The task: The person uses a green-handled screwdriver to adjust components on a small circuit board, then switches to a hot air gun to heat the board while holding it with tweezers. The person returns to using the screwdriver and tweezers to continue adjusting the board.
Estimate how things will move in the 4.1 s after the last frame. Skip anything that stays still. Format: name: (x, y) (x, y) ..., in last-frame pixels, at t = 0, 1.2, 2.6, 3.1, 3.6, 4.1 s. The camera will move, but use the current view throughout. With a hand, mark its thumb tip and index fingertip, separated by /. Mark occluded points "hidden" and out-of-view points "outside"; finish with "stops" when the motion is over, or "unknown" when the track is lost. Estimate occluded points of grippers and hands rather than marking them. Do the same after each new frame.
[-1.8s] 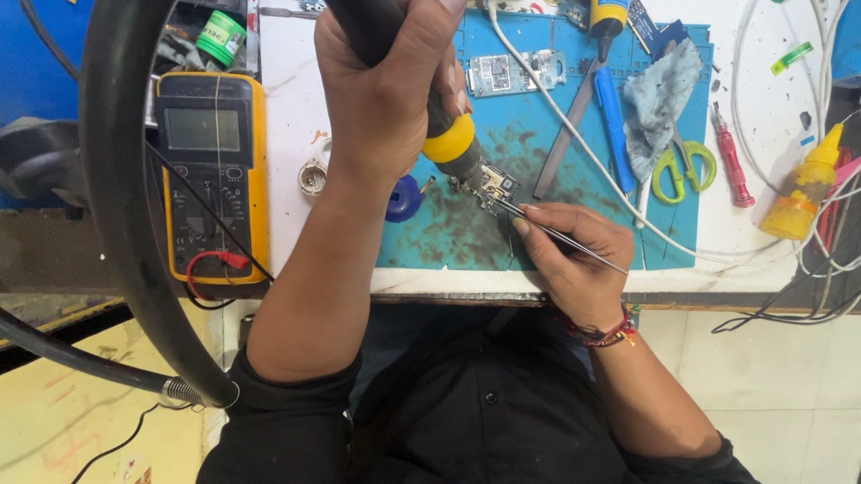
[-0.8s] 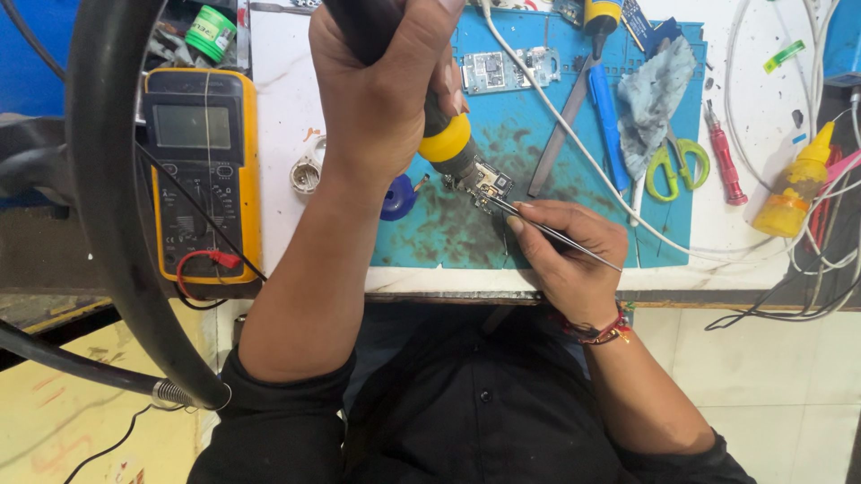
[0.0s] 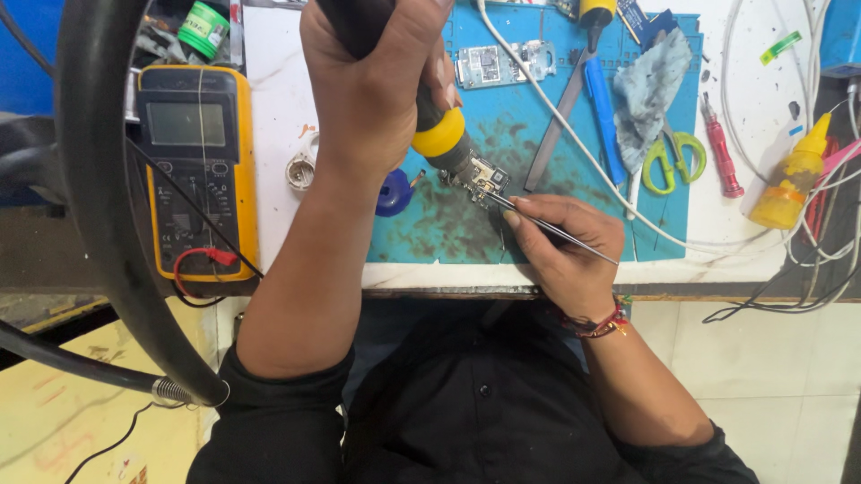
left hand: outside/(436, 36) outside/(434, 50) outside/(436, 60) (444, 2)/(439, 51) outside/(439, 45) outside/(442, 51)

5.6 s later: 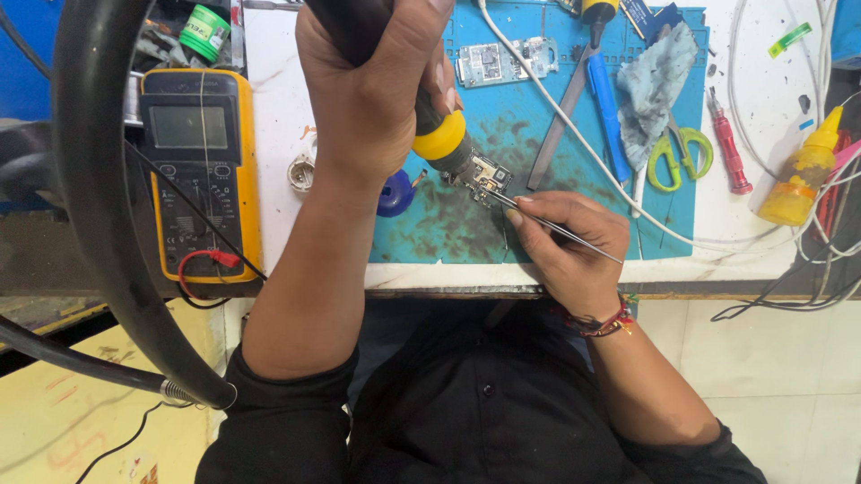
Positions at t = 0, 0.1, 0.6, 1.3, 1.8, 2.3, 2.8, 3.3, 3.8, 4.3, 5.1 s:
black and yellow hot air gun: (432, 124) (432, 123) (431, 123) (429, 124) (429, 124) (426, 125) (426, 123) (427, 122) (425, 123) (423, 124) (402, 113)
left hand: outside/(438, 38) outside/(437, 38) outside/(434, 36) outside/(434, 34) outside/(439, 37) outside/(433, 38) outside/(440, 33) outside/(433, 45) outside/(429, 40) outside/(422, 38) outside/(338, 46)

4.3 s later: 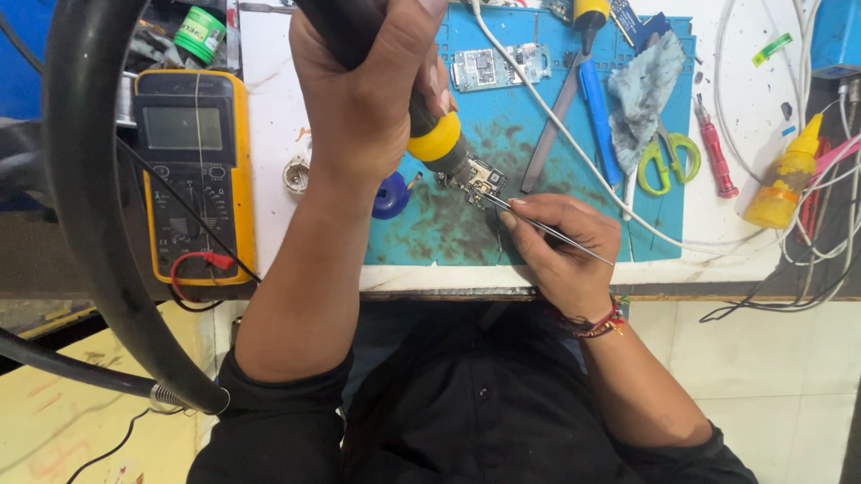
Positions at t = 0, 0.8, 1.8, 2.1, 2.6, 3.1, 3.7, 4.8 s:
black and yellow hot air gun: (426, 125) (404, 111) (28, 146) (27, 158) stops
metal tweezers: (548, 230) (556, 221) (556, 215) (567, 211) (524, 214) (528, 229) (555, 241) (360, 149)
small dark circuit board: (476, 179) (472, 173) (469, 169) (467, 171) (461, 180) (470, 189) (474, 203) (477, 180)
left hand: outside/(426, 40) outside/(343, 47) (25, 261)/(77, 215) (158, 273)/(213, 253) (448, 225)/(426, 203) (451, 215)/(440, 196) (470, 238)/(439, 200) (396, 209)/(390, 198)
right hand: (511, 220)/(517, 203) (519, 212)/(530, 195) (522, 207)/(532, 190) (536, 196)/(540, 167) (493, 221)/(499, 193) (506, 223)/(506, 206) (525, 226)/(534, 209) (712, 225)/(737, 204)

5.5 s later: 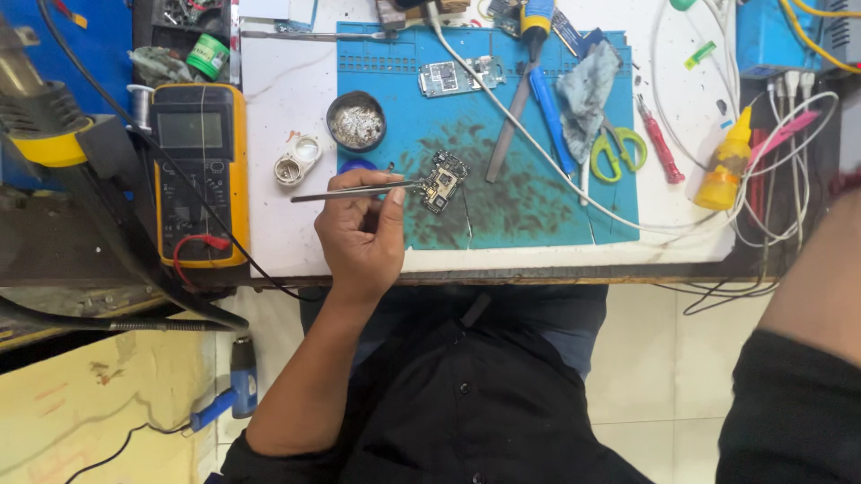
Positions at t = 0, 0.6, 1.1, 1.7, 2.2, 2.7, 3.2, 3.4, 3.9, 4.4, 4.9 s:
metal tweezers: (358, 191) (370, 198) (377, 206) (378, 210) (380, 208) (380, 210) (378, 209) (378, 209) (377, 208) (369, 209) (361, 209)
small dark circuit board: (443, 181) (443, 181) (443, 181) (443, 181) (443, 181) (443, 181) (443, 181) (443, 181) (442, 182) (437, 169) (440, 163)
green-handled screwdriver: hidden (542, 217) (524, 232) (516, 238) (516, 237) (516, 237) (516, 237) (521, 236) (481, 199) (483, 182) (468, 165)
left hand: (399, 192)/(385, 178) (411, 185)/(400, 180) (413, 194)/(400, 190) (413, 197)/(401, 193) (414, 195)/(402, 193) (414, 196)/(403, 193) (413, 194)/(402, 191) (413, 195)/(402, 193) (410, 196)/(400, 193) (403, 198)/(391, 191) (398, 196)/(382, 185)

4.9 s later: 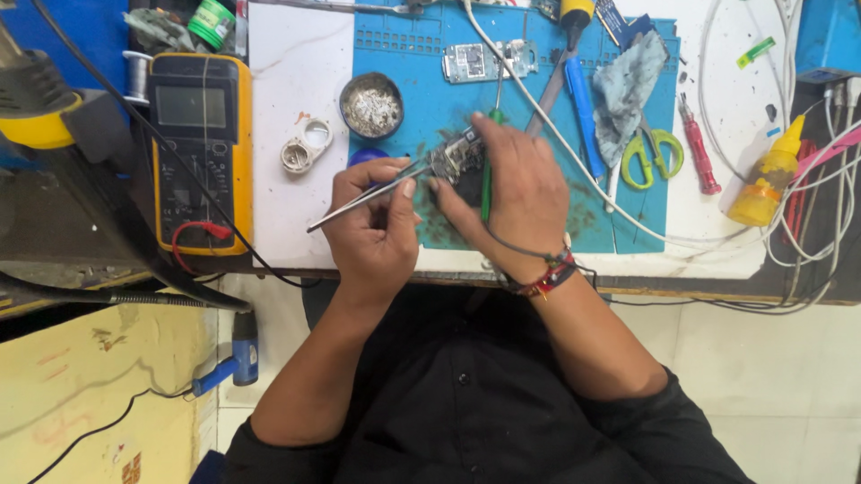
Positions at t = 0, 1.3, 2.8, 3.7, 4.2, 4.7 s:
metal tweezers: (369, 198) (398, 207) stops
small dark circuit board: (457, 155) (463, 175) stops
green-handled screwdriver: (488, 161) (546, 245) stops
left hand: (409, 187)/(393, 174) (438, 193)/(432, 185) stops
right hand: (440, 190)/(479, 122) (520, 228)/(530, 222) stops

